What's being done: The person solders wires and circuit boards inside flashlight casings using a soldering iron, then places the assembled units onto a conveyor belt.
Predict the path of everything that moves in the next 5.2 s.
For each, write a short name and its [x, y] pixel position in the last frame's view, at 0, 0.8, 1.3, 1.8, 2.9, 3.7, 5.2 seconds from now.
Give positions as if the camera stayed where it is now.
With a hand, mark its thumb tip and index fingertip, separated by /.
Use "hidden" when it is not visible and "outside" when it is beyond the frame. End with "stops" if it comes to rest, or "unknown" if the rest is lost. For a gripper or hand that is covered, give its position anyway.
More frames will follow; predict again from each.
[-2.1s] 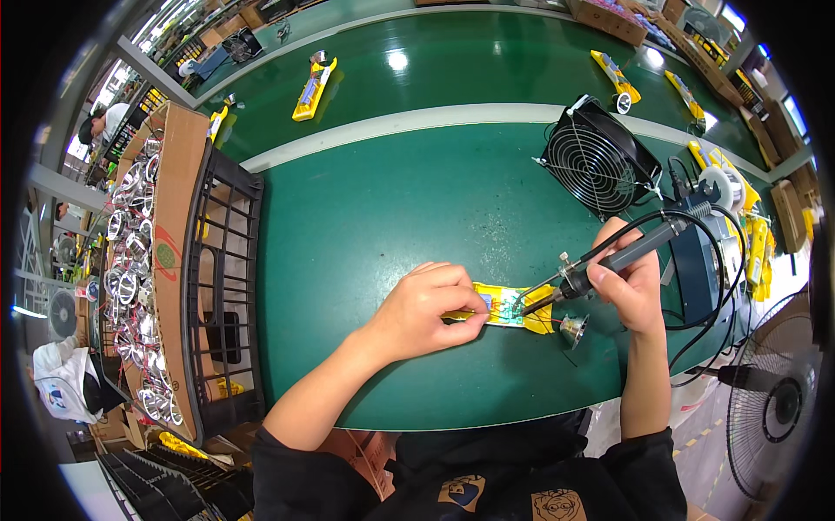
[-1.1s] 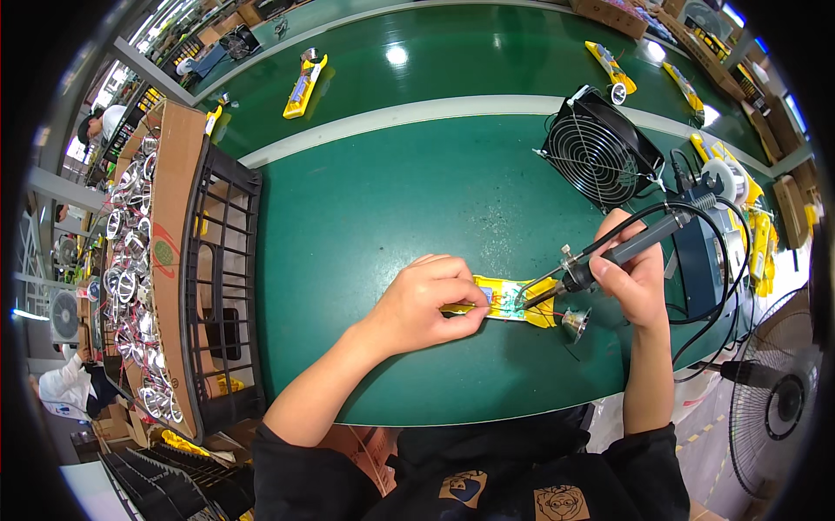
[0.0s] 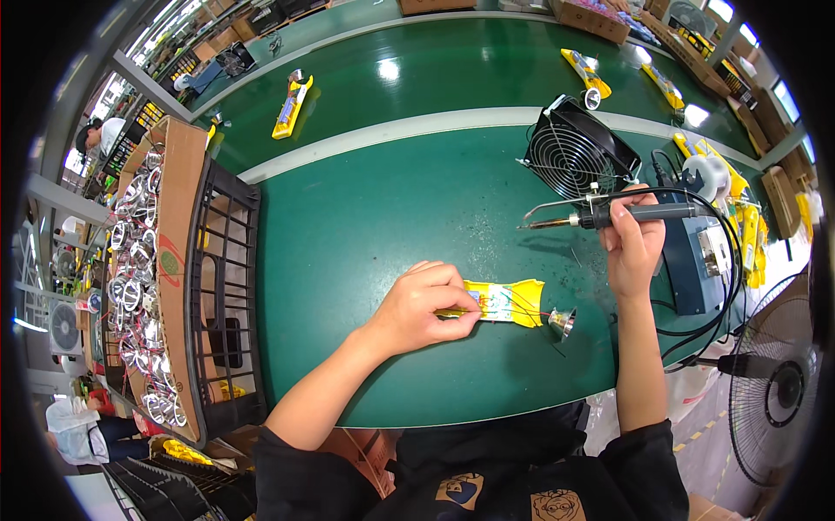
grey soldering iron with solder feeder: [629, 214] [587, 224] [571, 230] [571, 239] [588, 214] [632, 220] [641, 219]
yellow flashlight casing with reflector: [491, 301] [409, 230] [357, 92] [336, 94] stops
yellow flashlight casing with reflector: [584, 73] [584, 73] [584, 73] [587, 71] [453, 204] [507, 265] [476, 303]
left hand: [469, 315]/[468, 309] [399, 246]/[404, 205] [374, 92]/[348, 89] [581, 76]/[545, 76] [398, 189]/[426, 180] [464, 299]/[462, 241] [494, 312]/[488, 309]
right hand: [615, 207]/[618, 203] [572, 216]/[574, 219] [547, 217]/[556, 217] [543, 223]/[553, 221] [568, 203]/[575, 201] [619, 206]/[621, 207] [640, 205]/[640, 207]

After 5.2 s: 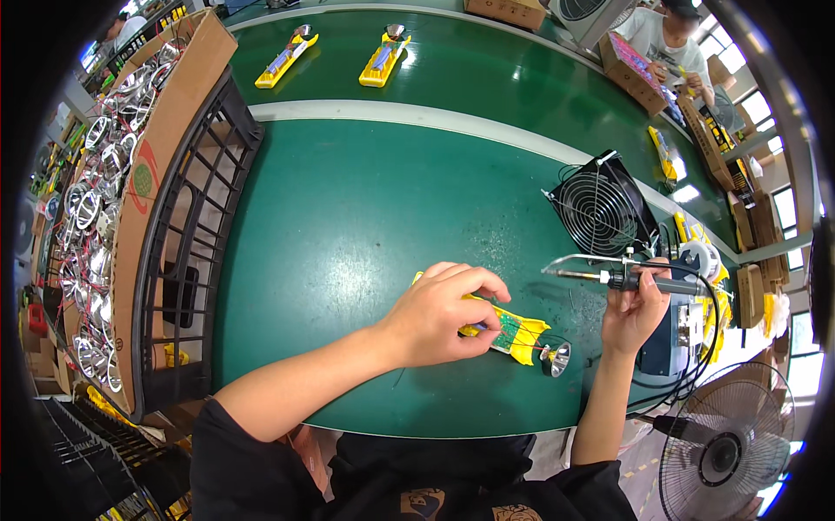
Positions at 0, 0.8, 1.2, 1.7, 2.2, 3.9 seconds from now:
grey soldering iron with solder feeder: [645, 283] [617, 298] [611, 298] stops
right hand: [649, 270]/[647, 272] [608, 294]/[613, 290] [604, 294]/[609, 289] unknown

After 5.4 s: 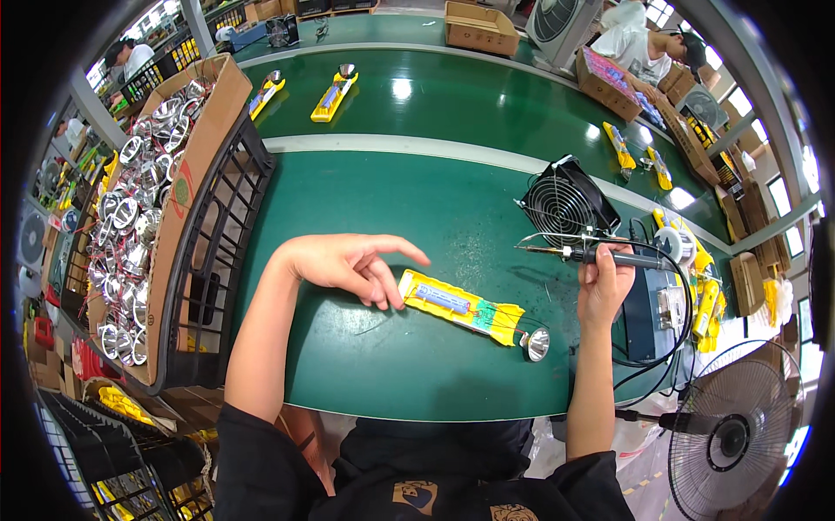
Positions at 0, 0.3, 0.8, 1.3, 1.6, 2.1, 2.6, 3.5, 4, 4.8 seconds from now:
grey soldering iron with solder feeder: [609, 258] [610, 254] [609, 254] [609, 253] [608, 254] [597, 267] [583, 276] [574, 278] stops
left hand: [385, 293]/[414, 271] [404, 308]/[431, 297] [395, 302]/[431, 277] [427, 277]/[436, 275] [459, 271]/[463, 265] [459, 315]/[456, 310] [456, 321]/[454, 317] stops
right hand: [604, 245]/[606, 247] [603, 240]/[606, 244] [605, 239]/[605, 246] [607, 239]/[606, 245] [606, 241]/[606, 246] [598, 258]/[597, 259] [574, 274]/[576, 272] [567, 277]/[569, 270] stops

